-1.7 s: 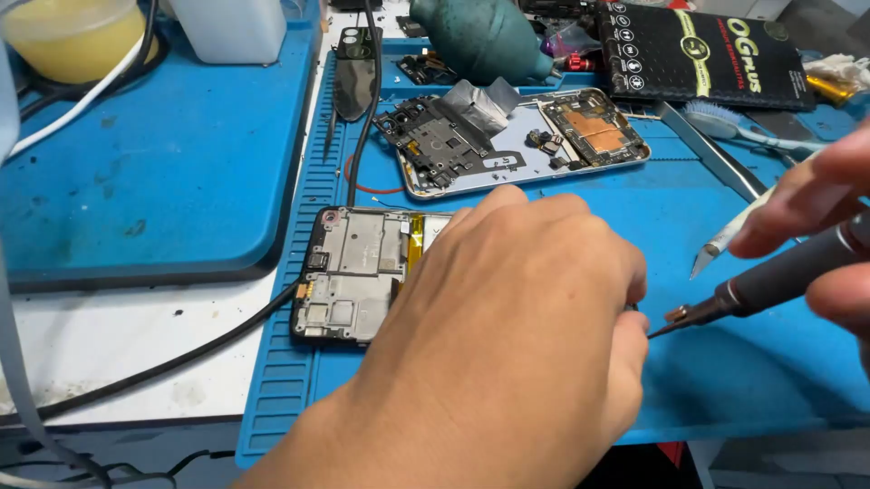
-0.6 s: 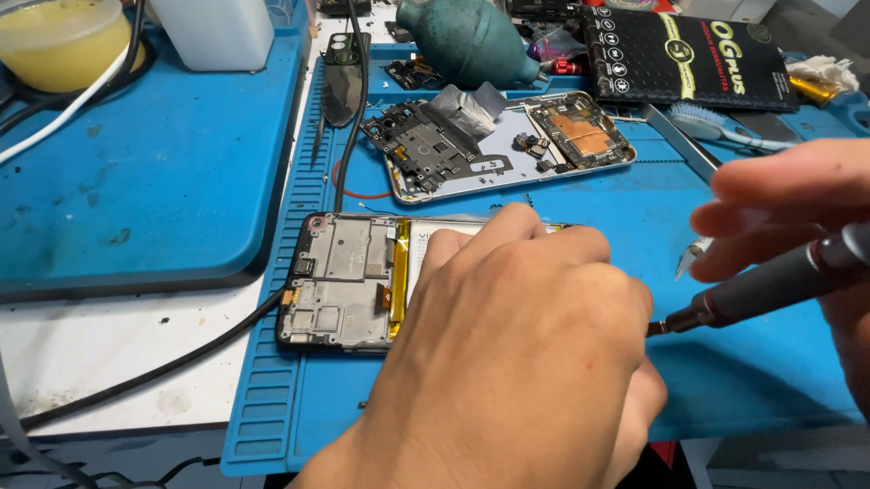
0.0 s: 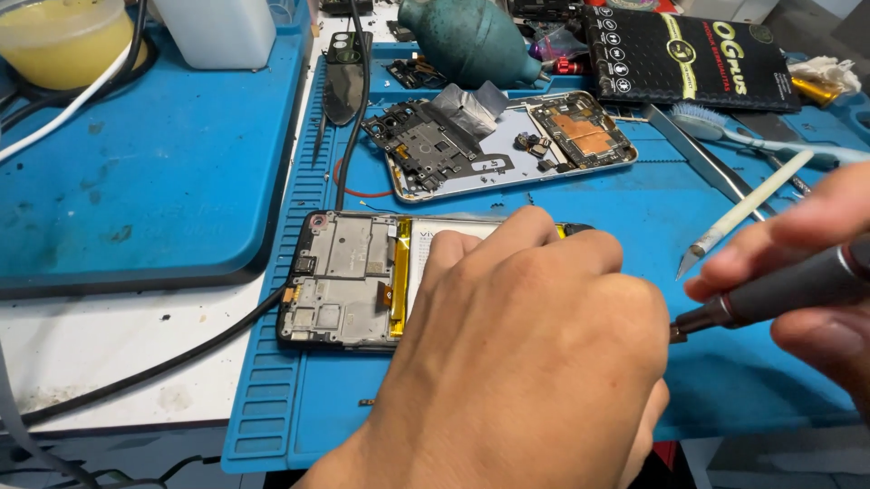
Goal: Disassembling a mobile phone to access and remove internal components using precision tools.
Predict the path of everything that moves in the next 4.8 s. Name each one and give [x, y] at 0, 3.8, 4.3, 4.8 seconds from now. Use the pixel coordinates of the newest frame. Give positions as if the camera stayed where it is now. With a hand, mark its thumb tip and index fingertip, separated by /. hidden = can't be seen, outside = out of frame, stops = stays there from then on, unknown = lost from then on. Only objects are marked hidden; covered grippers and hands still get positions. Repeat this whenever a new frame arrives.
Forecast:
opened phone with white battery: [415, 280] [485, 285] [466, 224] [553, 301]
gray precision screwdriver: [788, 288] [684, 178] [690, 169] [695, 162]
left hand: [652, 392]/[614, 371] [513, 358]/[438, 252] [538, 158]/[511, 180] [588, 236]/[611, 212]
right hand: [786, 326]/[764, 210] [719, 208]/[730, 148] unknown

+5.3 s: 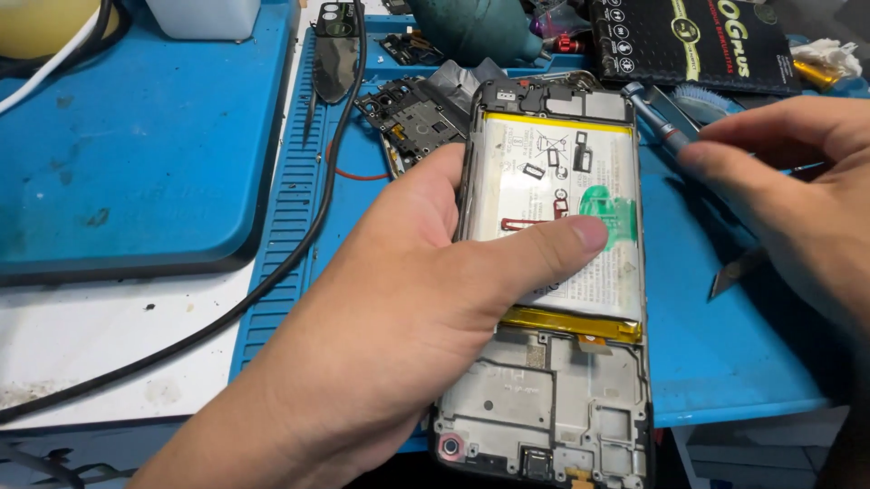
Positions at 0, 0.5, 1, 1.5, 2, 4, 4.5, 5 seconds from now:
right hand: [683, 150]/[697, 137] [759, 225]/[783, 189] [730, 220]/[757, 191] [744, 228]/[770, 171] [751, 232]/[783, 134] [797, 195]/[739, 155] [797, 202]/[740, 160] [819, 189]/[781, 138]

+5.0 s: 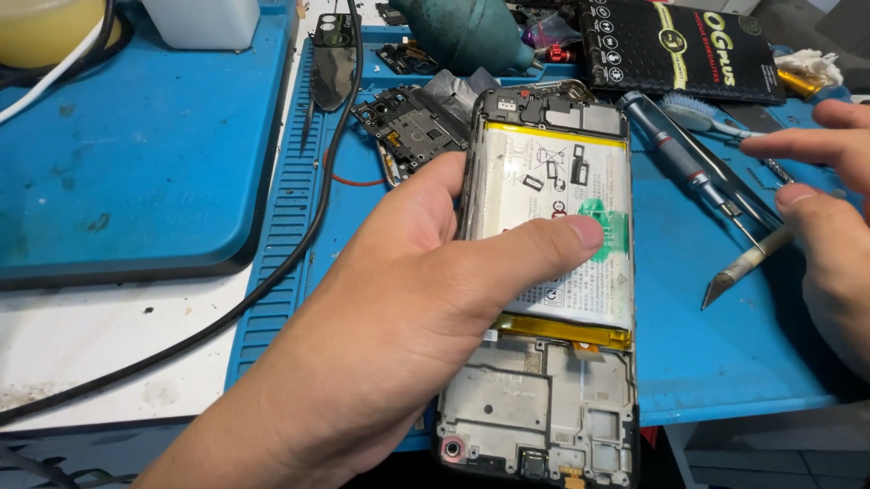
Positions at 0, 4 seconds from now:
silver metal-handled scalpel: [780, 174] [810, 109]
left hand: [594, 222]/[582, 178] [566, 205]/[579, 163]
right hand: [801, 193]/[765, 143] [850, 135]/[827, 77]

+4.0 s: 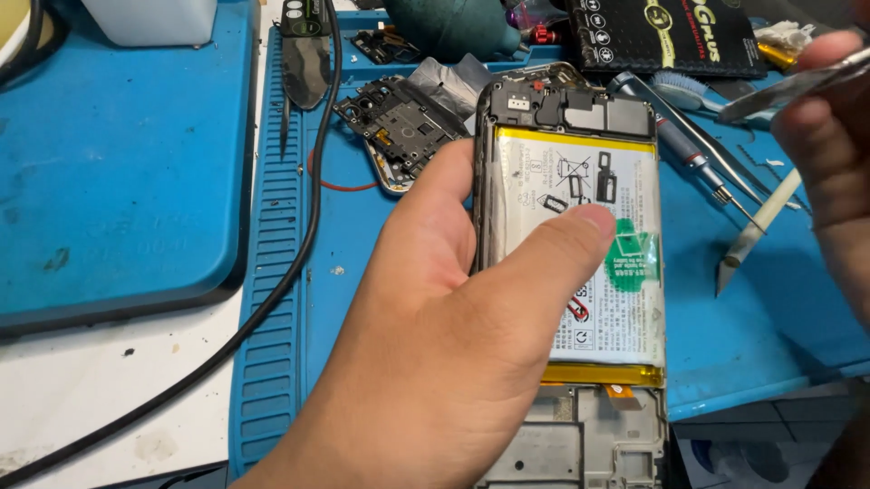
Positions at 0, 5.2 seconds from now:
opened phone with white battery: [578, 306] [560, 318]
left hand: [598, 207]/[596, 156] [580, 231]/[504, 65]

